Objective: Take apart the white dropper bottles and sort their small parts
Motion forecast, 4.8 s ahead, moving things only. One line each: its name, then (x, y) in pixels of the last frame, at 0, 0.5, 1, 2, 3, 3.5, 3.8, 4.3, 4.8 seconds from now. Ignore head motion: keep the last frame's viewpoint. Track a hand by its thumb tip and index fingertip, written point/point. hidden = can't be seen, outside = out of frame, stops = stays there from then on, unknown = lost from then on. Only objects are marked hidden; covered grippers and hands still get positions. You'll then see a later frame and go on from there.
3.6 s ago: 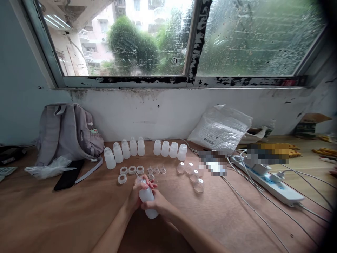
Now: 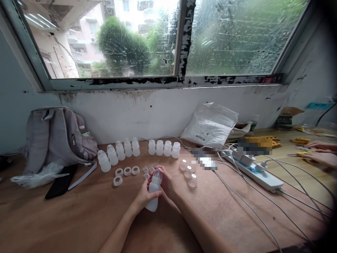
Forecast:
white plastic bottle: (154, 194) (154, 195) (153, 194) (156, 186) (155, 188) (155, 189) (155, 189) (139, 175) (142, 148)
clear dome cap: (157, 176) (157, 176) (156, 176) (156, 180) (155, 180) (155, 183) (154, 183) (137, 166) (142, 139)
left hand: (161, 192)/(157, 178) (161, 192)/(157, 180) (160, 191)/(156, 179) (162, 192)/(158, 180) (159, 196)/(157, 181) (160, 196)/(157, 185) (160, 196)/(157, 188) (145, 178)/(144, 174) (135, 175)/(136, 170)
right hand: (160, 168)/(156, 169) (160, 168)/(156, 169) (158, 170)/(155, 171) (156, 171)/(149, 173) (156, 169)/(150, 181) (155, 172)/(150, 182) (154, 172)/(150, 182) (136, 166)/(135, 161) (141, 139)/(142, 136)

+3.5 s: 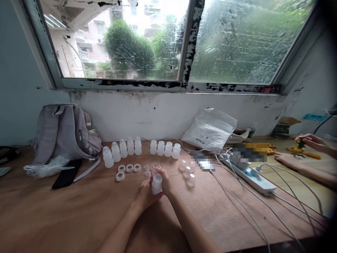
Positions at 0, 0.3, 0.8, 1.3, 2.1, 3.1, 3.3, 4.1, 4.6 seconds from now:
white plastic bottle: (156, 186) (156, 185) (142, 171) (145, 147) stops
clear dome cap: (157, 179) (157, 178) (141, 161) (146, 138) stops
white screw ring: (137, 168) (137, 168) (137, 168) (137, 168) (137, 168) (144, 173) stops
left hand: (161, 192)/(158, 182) (160, 192)/(158, 184) (148, 174)/(147, 170) (137, 171)/(139, 167) (138, 176)/(140, 169) (145, 175)/(145, 174) (146, 175)/(144, 171) (149, 176)/(147, 171) (149, 175)/(148, 174)
right hand: (157, 168)/(153, 177) (157, 168)/(152, 178) (141, 161)/(140, 157) (145, 138)/(146, 136) (146, 140)/(145, 137) (152, 172)/(153, 168) (151, 173)/(151, 169) (151, 175)/(150, 171) (149, 172)/(148, 170)

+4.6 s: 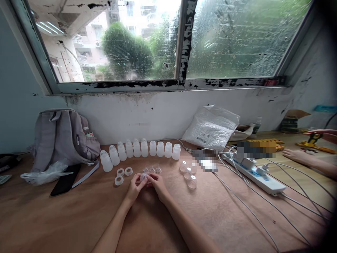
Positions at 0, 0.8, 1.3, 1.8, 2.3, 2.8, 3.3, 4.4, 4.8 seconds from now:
white screw ring: (143, 178) (147, 179) (147, 181) (147, 181) (147, 180) (144, 180) (144, 180) (133, 175) (132, 175)
clear silicone nipple: (145, 176) (147, 179) (147, 180) (147, 180) (147, 180) (145, 180) (144, 179) (134, 175) (133, 174)
left hand: (146, 179)/(146, 178) (146, 182)/(146, 179) (145, 185)/(145, 181) (145, 186)/(145, 183) (144, 184)/(145, 182) (142, 180)/(143, 181) (143, 183)/(143, 178) (133, 173)/(135, 170) (132, 173)/(135, 170)
right hand: (147, 176)/(146, 173) (146, 178)/(149, 178) (149, 181)/(150, 180) (150, 182)/(150, 179) (148, 181)/(149, 180) (146, 179)/(146, 182) (147, 182)/(145, 178) (154, 153)/(153, 144) (153, 150)/(153, 148)

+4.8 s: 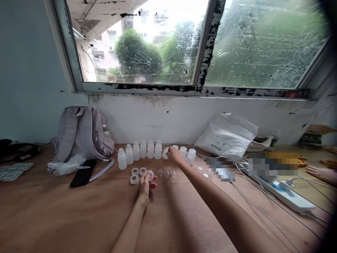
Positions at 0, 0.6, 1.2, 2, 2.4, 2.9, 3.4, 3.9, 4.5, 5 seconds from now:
white screw ring: (150, 175) (152, 178) (154, 175) (157, 177) (158, 176) (158, 178) (158, 179) (155, 184) (158, 185) (160, 172)
clear silicone nipple: (150, 175) (152, 179) hidden hidden (155, 171) (154, 173) (154, 175) (154, 177) (154, 180) (158, 166)
white plastic bottle: (166, 153) (174, 180) (162, 181) (164, 189) (166, 189) (167, 185) (167, 188) (161, 191) (166, 198) (164, 187)
left hand: (150, 173)/(151, 171) (149, 173)/(152, 172) (153, 171)/(156, 172) (156, 173)/(159, 171) (155, 172)/(160, 171) (157, 175)/(158, 174) (156, 174)/(156, 170) (160, 178)/(158, 173) (162, 180)/(162, 173) (161, 176)/(165, 172)
right hand: (168, 153)/(168, 151) (174, 174)/(174, 167) (164, 188)/(164, 174) (165, 190)/(165, 188) (170, 181)/(165, 185) (172, 180)/(172, 182) (168, 183)/(167, 182) (161, 200)/(162, 189) (167, 200)/(163, 198) (169, 182)/(161, 185)

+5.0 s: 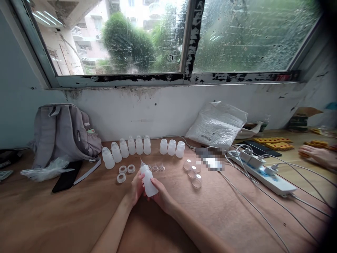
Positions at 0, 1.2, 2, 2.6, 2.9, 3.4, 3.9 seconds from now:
white screw ring: (144, 169) (146, 170) (161, 177) (162, 176) (161, 176) (160, 179) (159, 180)
clear silicone nipple: (142, 163) (145, 164) (166, 172) (164, 171) (164, 171) hidden hidden
white plastic bottle: (150, 183) (147, 185) (156, 190) (157, 189) (156, 189) (156, 191) (155, 191)
clear dome cap: (196, 181) (173, 181) (169, 167) (164, 171) (163, 171) (161, 175) (161, 176)
left hand: (145, 173)/(150, 169) (146, 175)/(151, 176) (160, 184)/(158, 176) (160, 184)/(158, 177) (160, 184)/(158, 177) (160, 185)/(158, 179) (160, 186)/(155, 180)
right hand: (152, 179)/(146, 182) (175, 185)/(172, 175) (174, 163)/(172, 160) (166, 168)/(163, 162) (166, 168)/(163, 163) (164, 171)/(162, 169) (164, 172)/(163, 170)

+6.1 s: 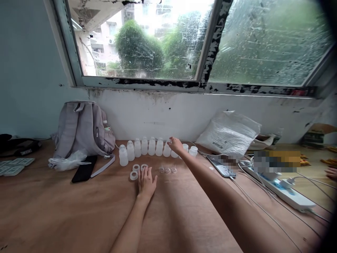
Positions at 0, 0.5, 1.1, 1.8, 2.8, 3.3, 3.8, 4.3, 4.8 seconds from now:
white screw ring: (144, 167) (144, 167) (168, 186) (164, 179) (169, 180) (166, 180) (166, 181) (166, 181) (166, 184)
clear silicone nipple: (174, 170) (174, 170) (176, 170) (174, 179) (172, 179) (170, 180) stops
left hand: (155, 176)/(152, 167) (154, 176)/(152, 167) (170, 189)/(171, 178) (168, 184)/(166, 176) (170, 185)/(171, 173) (167, 182)/(168, 176) (167, 184)/(168, 177) (166, 184)/(167, 178) (167, 180)/(167, 180)
right hand: (168, 142)/(170, 139) (170, 142)/(169, 138) (178, 175)/(177, 168) (177, 179)/(173, 178) (173, 177)/(171, 176) (170, 182)/(170, 178) (170, 183)/(169, 179) (169, 184)/(169, 180) (170, 178)/(168, 181)

